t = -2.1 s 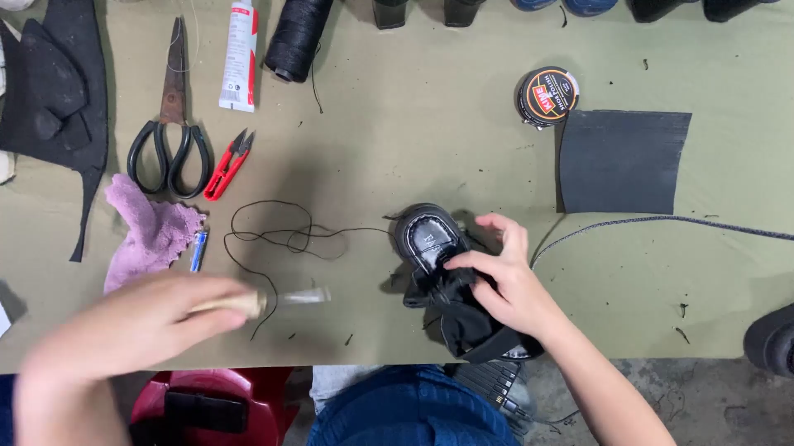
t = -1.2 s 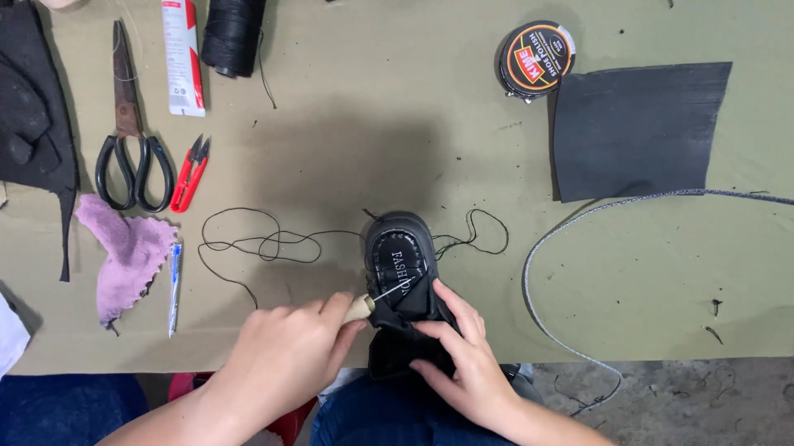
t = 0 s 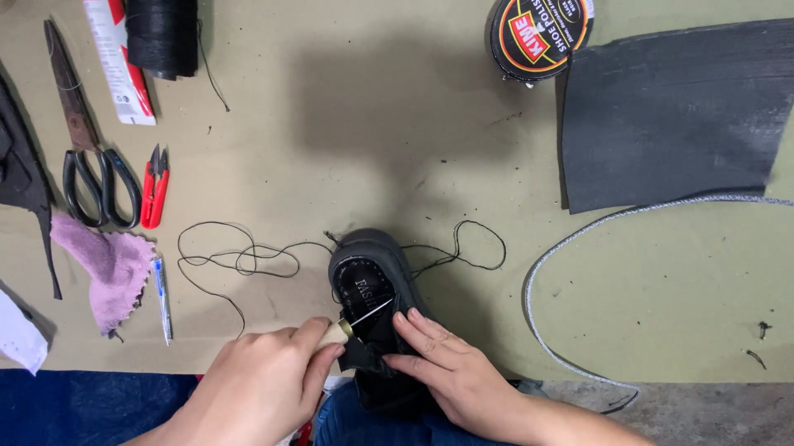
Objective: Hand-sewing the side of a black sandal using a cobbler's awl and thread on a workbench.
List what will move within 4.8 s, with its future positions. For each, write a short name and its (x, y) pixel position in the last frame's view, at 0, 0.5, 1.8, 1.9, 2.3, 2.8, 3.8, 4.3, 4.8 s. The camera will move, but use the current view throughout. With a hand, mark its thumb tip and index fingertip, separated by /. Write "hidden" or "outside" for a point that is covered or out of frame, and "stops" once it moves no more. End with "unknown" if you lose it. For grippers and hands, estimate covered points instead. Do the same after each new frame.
black sandal: (382, 320) (377, 316) (376, 315) (376, 315) (376, 315) (376, 315) (379, 314) (397, 332) (389, 346)
wooden-handled awl: (342, 330) (346, 331) (355, 326) (354, 326) (357, 324) (362, 319) (369, 311) (347, 298) (335, 291)
length of black thread: (242, 255) (242, 255) (242, 255) (242, 255) (242, 255) (242, 255) (242, 255) (242, 255) (225, 259)
left hand: (333, 352)/(320, 341) (342, 353)/(322, 347) (351, 347)/(328, 345) (350, 346)/(329, 344) (351, 345)/(333, 340) (356, 338)/(339, 338) (364, 327)/(343, 331) (338, 306)/(350, 296) (326, 304)/(343, 292)
right hand: (422, 365)/(387, 356) (419, 363)/(386, 355) (416, 361)/(387, 356) (417, 361)/(388, 357) (419, 360)/(389, 356) (416, 359)/(387, 355) (429, 364)/(395, 358) (435, 284)/(405, 246) (422, 296)/(421, 306)

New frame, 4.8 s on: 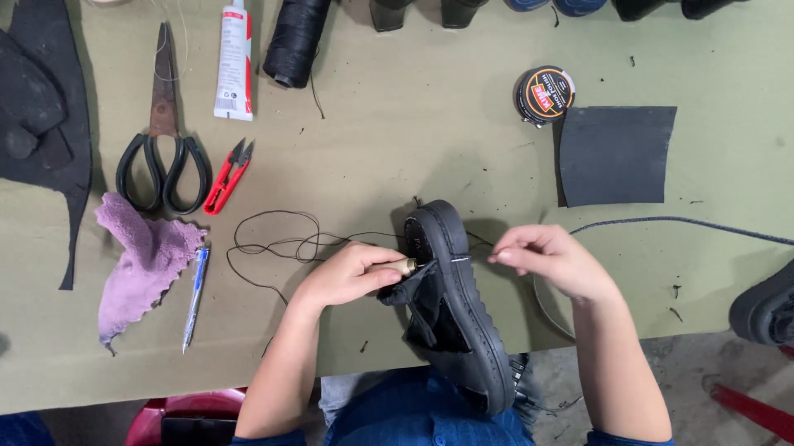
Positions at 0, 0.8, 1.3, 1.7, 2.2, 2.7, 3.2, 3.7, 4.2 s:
black sandal: (457, 310) (459, 316) (459, 315) (459, 313) (459, 312) (460, 312) (482, 262) (485, 269) (489, 267)
wooden-handled awl: (404, 266) (408, 271) (408, 270) (409, 269) (409, 269) (410, 269) (433, 271) stops
left hand: (399, 276)/(409, 269) (404, 277)/(405, 284) (404, 281)/(412, 273) (403, 280)/(413, 274) (404, 280)/(411, 273) (404, 279)/(411, 272) (430, 284)/(436, 274) stops
right hand: (498, 255)/(494, 264) (595, 233)/(584, 234) (517, 212)/(517, 204) (486, 256)/(481, 248) (486, 273)/(483, 250) (482, 283)/(477, 256) (495, 244)/(487, 242) (494, 254)/(472, 243) (462, 275)/(474, 241)

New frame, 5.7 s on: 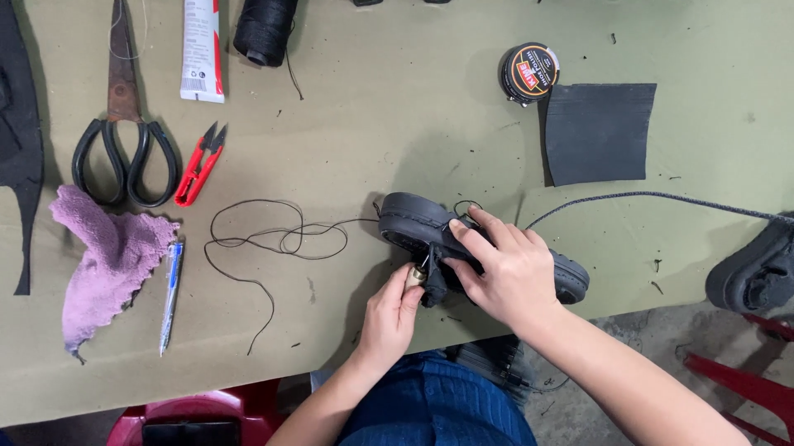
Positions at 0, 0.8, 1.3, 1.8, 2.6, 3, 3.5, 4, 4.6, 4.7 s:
black sandal: (476, 250) (476, 254) (476, 256) (475, 256) (472, 261) (474, 263) (475, 264) (478, 266) (478, 269) (484, 255)
wooden-handled awl: (416, 276) (414, 285) (417, 293) (416, 298) (413, 308) (413, 310) (412, 313) (409, 313) (408, 323) (401, 322)
left hand: (417, 284)/(418, 262) (413, 297)/(418, 280) (414, 300)/(426, 299) (411, 304)/(424, 304) (413, 318)/(428, 310) (412, 321)/(427, 322) (409, 324)/(422, 326) (409, 326)/(419, 316) (401, 326)/(422, 322) (400, 338)/(408, 316)
right hand: (456, 255)/(454, 228) (451, 258)/(455, 227) (451, 258)/(455, 229) (447, 261)/(452, 230) (446, 265)/(448, 236) (448, 267)/(448, 238) (447, 269)/(449, 241) (448, 269)/(448, 243) (449, 271)/(447, 246) (455, 259)/(458, 221)

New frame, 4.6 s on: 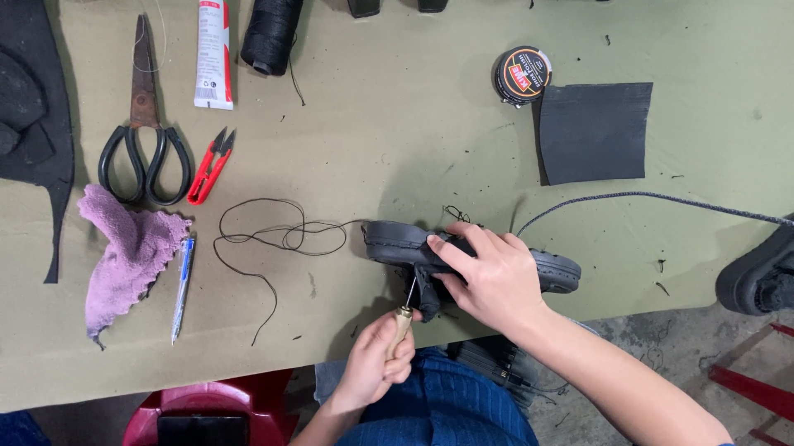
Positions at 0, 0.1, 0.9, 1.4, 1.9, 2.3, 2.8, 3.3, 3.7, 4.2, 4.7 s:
black sandal: (466, 261) (472, 248) (468, 245) (477, 251) (477, 254) (479, 252) stops
wooden-handled awl: (403, 317) (396, 316) (405, 313) (404, 312) (430, 323) (420, 319) (411, 307) (413, 309) (404, 306) (401, 311) (415, 311)
left hand: (396, 320)/(417, 316) (394, 330)/(403, 311) (404, 328)/(406, 302) (403, 326)/(408, 303) (429, 337)/(431, 313) (419, 332)/(422, 310) (412, 322)/(413, 298) (418, 320)/(411, 293) (409, 318)/(403, 290) (400, 327)/(408, 303) (417, 326)/(423, 301)
right hand: (439, 264)/(435, 239) (445, 253)/(447, 216) (459, 247)/(462, 213) (515, 258)/(458, 274) (458, 293)/(479, 273) (474, 263)/(486, 269) stops

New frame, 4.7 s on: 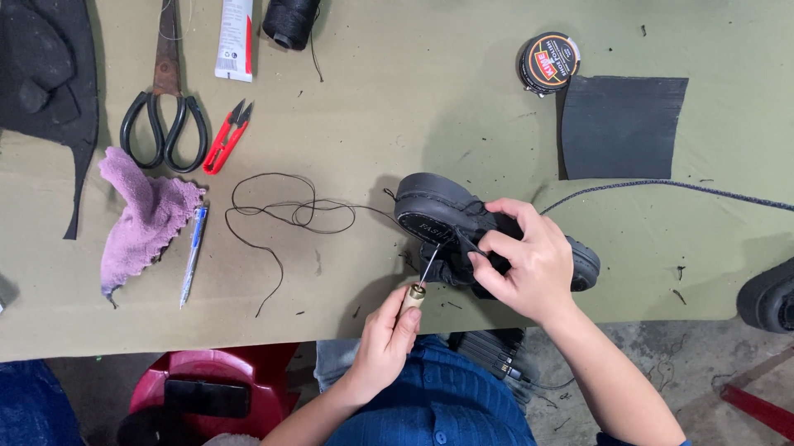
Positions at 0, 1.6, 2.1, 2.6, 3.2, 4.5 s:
black sandal: (488, 238) (487, 239) (490, 239) (490, 240) (469, 251) (476, 247)
wooden-handled awl: (414, 295) (409, 298) hidden hidden (386, 177) (407, 204)
length of black thread: (285, 209) (304, 212) (295, 301) (295, 275) (293, 210) (286, 206)
left hand: (415, 310)/(424, 286) (408, 305)/(423, 293) (18, 432)/outside unknown
right hand: (475, 250)/(487, 257) (474, 251)/(490, 259) (473, 245)/(485, 254) (464, 249)/(481, 253) (476, 223)/(469, 202) (625, 166)/(616, 183)

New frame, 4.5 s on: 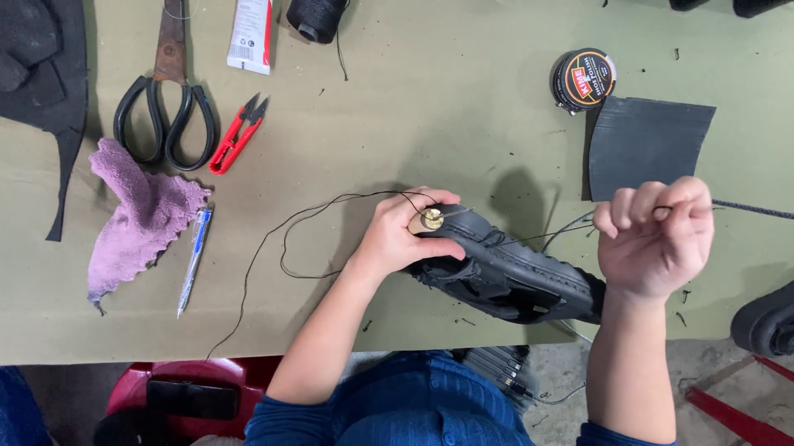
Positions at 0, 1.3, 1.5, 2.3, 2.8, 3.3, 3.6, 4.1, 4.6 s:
black sandal: (502, 270) (496, 280) (502, 281) (515, 275) (519, 281) (514, 284) (511, 276) (516, 271) (521, 283)
wooden-handled awl: (431, 219) (417, 230) (417, 230) (390, 290) (277, 266) (381, 294) (386, 268) (312, 240) (7, 301)
length of black thread: (304, 217) (306, 218) (306, 218) (309, 215) (308, 217) (297, 220) (293, 219) (304, 230) (259, 260)
left hand: (463, 252)/(452, 203) (450, 242)/(447, 212) (452, 242)/(449, 214) (397, 298)/(400, 283) (330, 275)/(328, 299) (385, 288)/(388, 291) (384, 261)/(392, 259) (339, 247)/(330, 266) (57, 283)/(57, 280)
right hand: (678, 207)/(661, 220) (512, 258)/(517, 204) (504, 254)/(508, 253) (554, 260)/(556, 279) (553, 254)/(548, 273) (552, 256)/(550, 276) (528, 257)/(533, 278) (530, 242)/(536, 265) (532, 264)/(541, 273)

